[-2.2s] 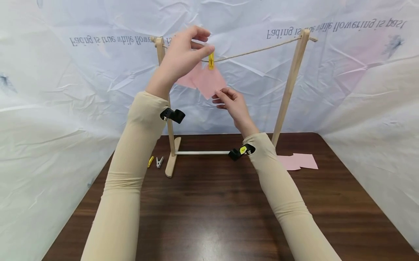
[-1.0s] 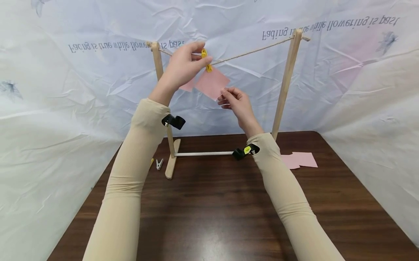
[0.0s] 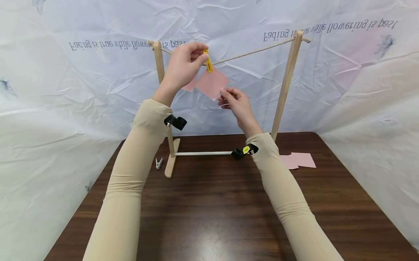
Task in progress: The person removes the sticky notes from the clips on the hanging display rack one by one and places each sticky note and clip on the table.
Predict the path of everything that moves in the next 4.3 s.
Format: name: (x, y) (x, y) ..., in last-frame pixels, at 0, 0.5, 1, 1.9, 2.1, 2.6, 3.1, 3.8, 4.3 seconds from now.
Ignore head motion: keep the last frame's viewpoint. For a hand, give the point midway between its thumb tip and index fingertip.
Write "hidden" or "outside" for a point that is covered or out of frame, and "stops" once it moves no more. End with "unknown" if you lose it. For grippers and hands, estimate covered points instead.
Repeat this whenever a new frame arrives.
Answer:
yellow clip: (208, 62) (207, 56) (205, 50) (199, 47) (191, 49) (148, 49) (104, 63) (110, 108) (121, 137)
pink sticky note: (212, 83) (212, 85) (213, 86) (214, 91) (216, 92) (221, 96) (233, 98) (249, 107) (256, 112)
left hand: (209, 50) (207, 44) (205, 38) (199, 36) (190, 38) (140, 37) (94, 55) (105, 100) (117, 127)
right hand: (222, 91) (221, 92) (223, 94) (225, 98) (226, 99) (232, 103) (244, 106) (260, 115) (266, 119)

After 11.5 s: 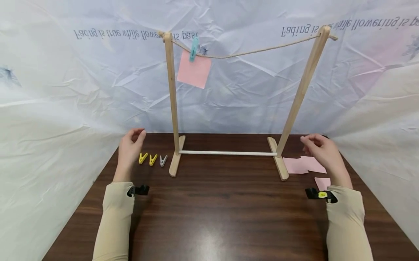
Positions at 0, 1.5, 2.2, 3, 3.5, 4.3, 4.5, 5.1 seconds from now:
left hand: (143, 130) (154, 75) (175, 44) (202, 21) (207, 32) (197, 40) (196, 43) (195, 45)
right hand: (306, 141) (256, 98) (233, 84) (208, 75) (204, 83) stops

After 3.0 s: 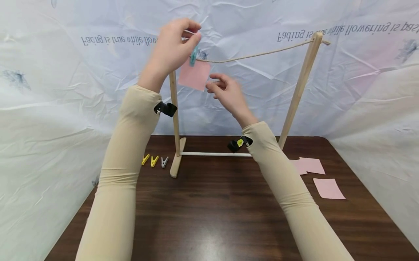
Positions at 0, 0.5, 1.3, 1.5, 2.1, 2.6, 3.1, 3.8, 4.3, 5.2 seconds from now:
teal clip: (194, 54) (193, 60) (191, 57) (192, 58) (191, 58) (191, 58) (190, 56) (186, 43) (187, 44) (183, 38)
pink sticky note: (194, 74) (195, 75) (196, 76) (196, 76) (196, 76) (196, 76) (196, 76) (197, 80) (200, 82) (202, 86)
left hand: (201, 28) (206, 38) (197, 46) (196, 48) (194, 50) (193, 50) (192, 48) (186, 35) (188, 35) (181, 28)
right hand: (207, 78) (203, 86) (206, 84) (206, 85) (206, 86) (206, 86) (206, 87) (207, 91) (209, 93) (212, 97)

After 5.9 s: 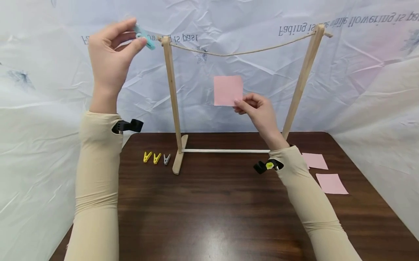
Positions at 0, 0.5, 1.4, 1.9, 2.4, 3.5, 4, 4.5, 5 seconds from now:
teal clip: (145, 38) (126, 54) (117, 99) (119, 115) (123, 133) (133, 151) (136, 153) stops
pink sticky note: (228, 91) (256, 93) (282, 109) (293, 124) (298, 144) (301, 172) (300, 179) (302, 181) (302, 182)
left hand: (140, 29) (121, 44) (116, 92) (118, 113) (120, 133) (131, 152) (133, 153) stops
right hand: (238, 101) (267, 102) (295, 120) (306, 135) (314, 152) (318, 181) (317, 186) (319, 190) (320, 191)

